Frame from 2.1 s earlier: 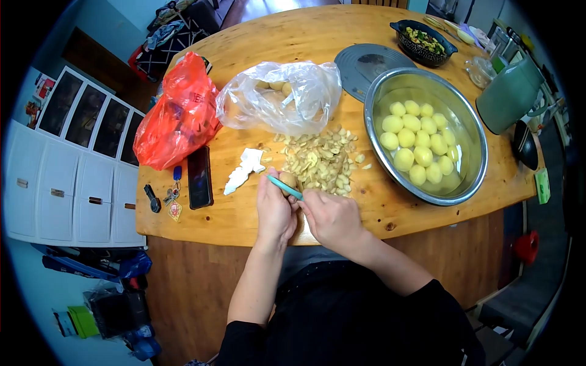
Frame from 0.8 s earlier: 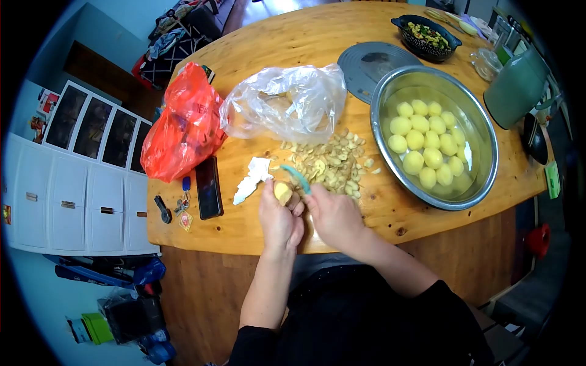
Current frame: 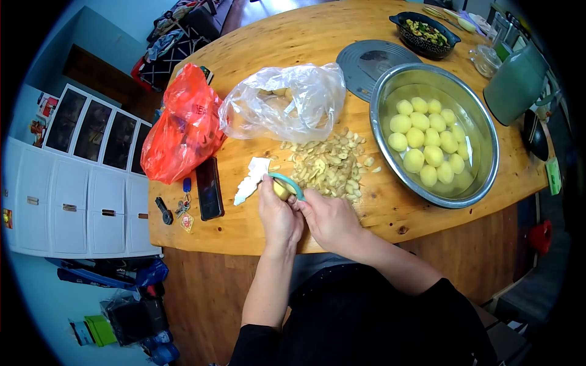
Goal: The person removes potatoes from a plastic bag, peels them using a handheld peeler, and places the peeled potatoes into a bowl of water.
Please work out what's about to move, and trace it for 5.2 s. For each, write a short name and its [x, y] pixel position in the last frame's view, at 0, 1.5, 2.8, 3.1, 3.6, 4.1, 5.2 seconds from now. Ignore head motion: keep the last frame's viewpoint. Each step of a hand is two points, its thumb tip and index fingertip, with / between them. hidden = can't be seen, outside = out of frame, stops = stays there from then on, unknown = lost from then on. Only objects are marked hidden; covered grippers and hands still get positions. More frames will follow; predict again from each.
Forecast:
teal handheld peeler: [292, 184] [302, 173] [309, 168] [288, 190] [310, 169] [300, 176] [306, 173]
left hand: [264, 175]/[279, 179] [254, 176]/[274, 173] [255, 176]/[273, 177] [263, 180]/[276, 179] [252, 178]/[266, 178] [257, 173]/[280, 175] [256, 172]/[273, 174]
right hand: [300, 206]/[309, 205] [312, 193]/[321, 192] [312, 192]/[319, 193] [299, 210]/[310, 208] [317, 191]/[325, 198] [308, 197]/[320, 198] [312, 195]/[322, 196]

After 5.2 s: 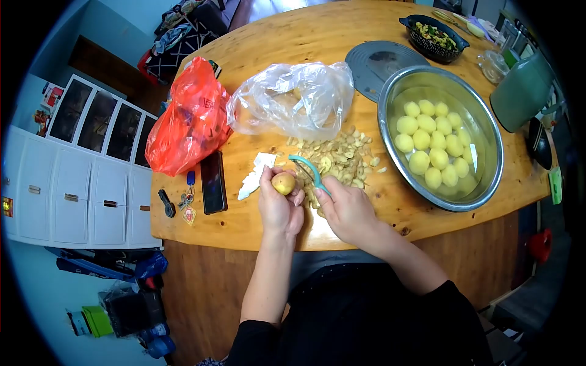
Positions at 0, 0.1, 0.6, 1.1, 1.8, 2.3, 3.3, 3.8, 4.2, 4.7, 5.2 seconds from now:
teal handheld peeler: [312, 170] [306, 173] [312, 170] [309, 173] [313, 173] [298, 190] [298, 187] [317, 169] [314, 172] [298, 183] [315, 163]
left hand: [262, 167]/[279, 170] [263, 167]/[280, 171] [267, 163]/[284, 170] [274, 167]/[287, 171] [272, 164]/[288, 173] [274, 171]/[287, 177] [270, 167]/[282, 175] [264, 166]/[276, 169] [268, 169]/[289, 164] [271, 165]/[293, 170] [273, 160]/[288, 164]
right hand: [317, 192]/[327, 193] [314, 195]/[324, 196] [316, 195]/[324, 199] [316, 194]/[323, 197] [317, 195]/[327, 197] [314, 207]/[321, 204] [313, 205]/[321, 203] [325, 190]/[334, 191] [322, 193]/[330, 193] [313, 202]/[321, 201] [322, 186]/[332, 186]

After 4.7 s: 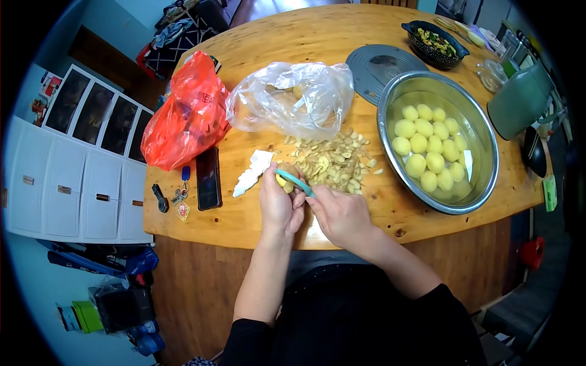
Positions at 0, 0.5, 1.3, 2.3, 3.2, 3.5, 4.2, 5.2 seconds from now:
teal handheld peeler: [296, 181] [313, 162] [311, 167] [302, 173] [312, 164] [303, 172] [318, 158] [294, 183]
left hand: [269, 162]/[291, 168] [271, 157]/[286, 162] [271, 162]/[284, 163] [271, 164]/[279, 169] [262, 164]/[273, 167] [270, 161]/[281, 164] stops
right hand: [310, 201]/[318, 200] [320, 185]/[330, 185] [317, 189]/[326, 190] [311, 193]/[320, 194] [316, 187]/[323, 190] [309, 195]/[317, 196] [316, 184]/[329, 176] [310, 199]/[321, 200]

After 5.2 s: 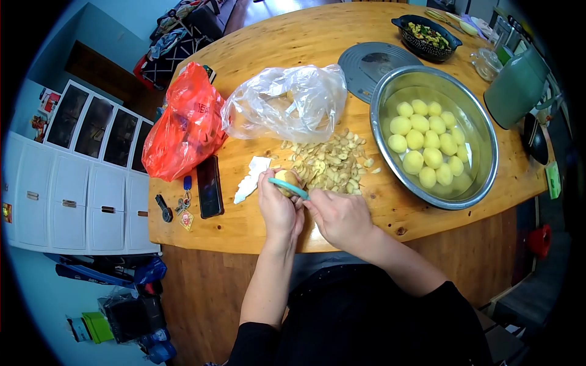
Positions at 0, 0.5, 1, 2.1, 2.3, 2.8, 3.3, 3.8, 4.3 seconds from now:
teal handheld peeler: [290, 188] [297, 179] [306, 170] [312, 162] [297, 182] [291, 187] [308, 161] [295, 176] [306, 159]
left hand: [266, 169]/[280, 170] [262, 170]/[276, 171] [265, 163]/[281, 166] [262, 166]/[280, 171] [260, 167]/[274, 166] [263, 166]/[276, 170] [264, 160]/[284, 165] [271, 158]/[284, 162] [272, 161]/[282, 166]
right hand: [307, 203]/[318, 203] [309, 199]/[319, 200] [315, 190]/[326, 191] [313, 183]/[324, 180] [306, 197]/[321, 198] [309, 202]/[320, 201] [318, 181]/[326, 186] [309, 195]/[317, 195] [315, 180]/[324, 183]

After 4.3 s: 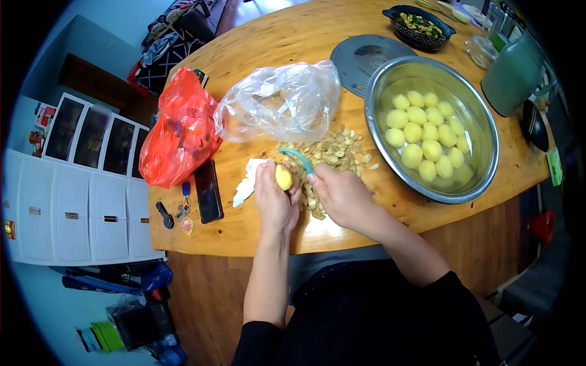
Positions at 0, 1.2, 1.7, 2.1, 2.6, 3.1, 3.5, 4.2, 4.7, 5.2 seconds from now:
teal handheld peeler: [301, 159] [295, 172] [292, 175] [303, 162] [293, 174] [286, 183] [302, 159] [290, 173] [289, 176] [305, 155]
left hand: [267, 163]/[277, 168] [264, 163]/[275, 164] [258, 165]/[272, 166] [259, 156]/[279, 161] [261, 159]/[277, 157] [258, 162]/[273, 164] [255, 163]/[272, 166] [261, 161]/[274, 164] [262, 160]/[275, 161] [256, 158]/[272, 159]
right hand: [311, 180]/[321, 182] [308, 192]/[319, 193] [306, 194]/[315, 194] [311, 183]/[321, 188] [305, 193]/[317, 194] [301, 200]/[313, 199] [310, 180]/[320, 182] [303, 191]/[313, 190] [303, 195]/[313, 193] [314, 176]/[322, 181]

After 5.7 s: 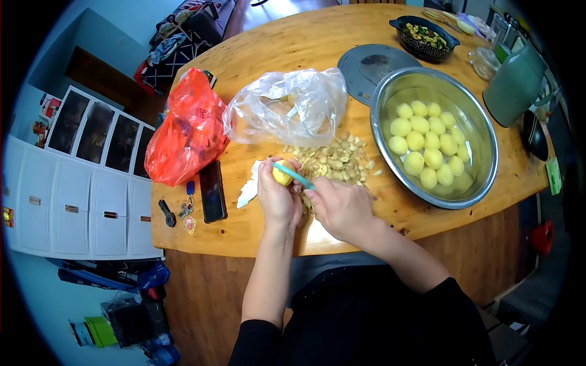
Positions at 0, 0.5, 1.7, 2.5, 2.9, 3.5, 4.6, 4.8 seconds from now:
teal handheld peeler: [296, 176] [290, 180] [304, 165] [309, 160] [310, 163] [325, 161] [335, 162] [333, 162]
left hand: [265, 160]/[280, 161] [262, 164]/[277, 163] [267, 166]/[281, 166] [262, 164]/[277, 164] [274, 181]/[271, 165] [250, 162]/[273, 153] [317, 115]/[319, 124] [301, 169]/[305, 162]
right hand: [309, 194]/[320, 194] [305, 199]/[316, 198] [313, 185]/[324, 186] [318, 181]/[329, 185] [319, 183]/[328, 186] [332, 181]/[341, 184] [343, 179]/[351, 183] [341, 179]/[349, 181]

